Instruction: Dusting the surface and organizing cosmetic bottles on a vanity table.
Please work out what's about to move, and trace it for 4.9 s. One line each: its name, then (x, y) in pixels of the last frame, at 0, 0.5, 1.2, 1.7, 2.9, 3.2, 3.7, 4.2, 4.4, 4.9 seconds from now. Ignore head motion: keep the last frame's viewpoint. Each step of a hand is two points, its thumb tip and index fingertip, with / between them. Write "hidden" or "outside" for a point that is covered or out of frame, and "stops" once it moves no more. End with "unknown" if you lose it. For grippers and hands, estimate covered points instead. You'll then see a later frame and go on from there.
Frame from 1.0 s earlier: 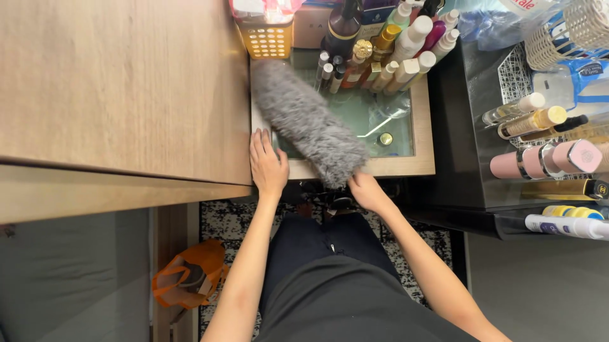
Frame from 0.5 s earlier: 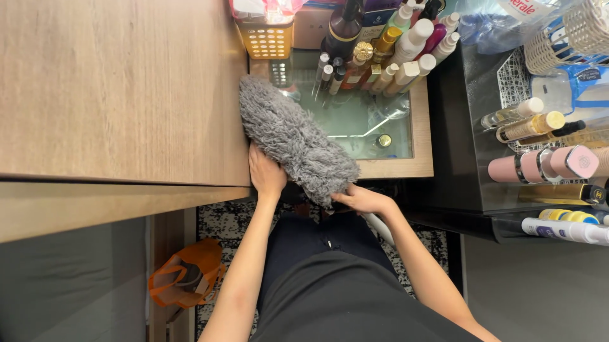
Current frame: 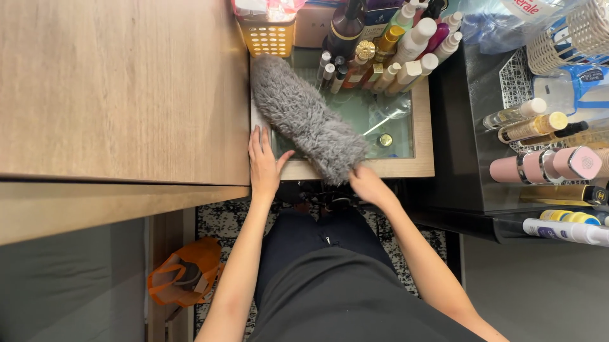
fluffy gray duster: (307, 122) (309, 127) (318, 147) (385, 161) (340, 162) (315, 139) (305, 133) (297, 122) (314, 133) (372, 164)
left hand: (290, 150)/(265, 129) (292, 149)/(266, 131) (290, 152)/(273, 136) (289, 148)/(276, 132) (282, 147)/(267, 127) (280, 145)/(266, 126) (280, 144)/(264, 127) (283, 144)/(266, 125) (279, 144)/(262, 126) (285, 144)/(269, 125)
right hand: (344, 170)/(347, 178) (347, 172)/(349, 178) (361, 201)/(363, 208) (409, 226)/(408, 234) (382, 208)/(379, 209) (355, 189)/(354, 189) (349, 181)/(352, 186) (331, 162)/(335, 168) (350, 185)/(352, 190) (401, 225)/(398, 226)

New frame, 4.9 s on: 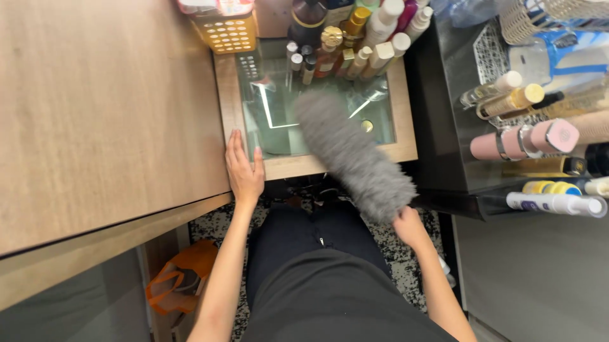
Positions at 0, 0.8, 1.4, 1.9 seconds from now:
fluffy gray duster: (356, 157) (310, 153) (285, 152) (391, 153)
left hand: (258, 149)/(238, 131) (264, 160)/(244, 140) (262, 163)/(248, 148) (252, 145)/(244, 131)
right hand: (390, 217)/(387, 217) (364, 202)/(370, 208) (344, 185)/(352, 195) (408, 220)/(402, 214)

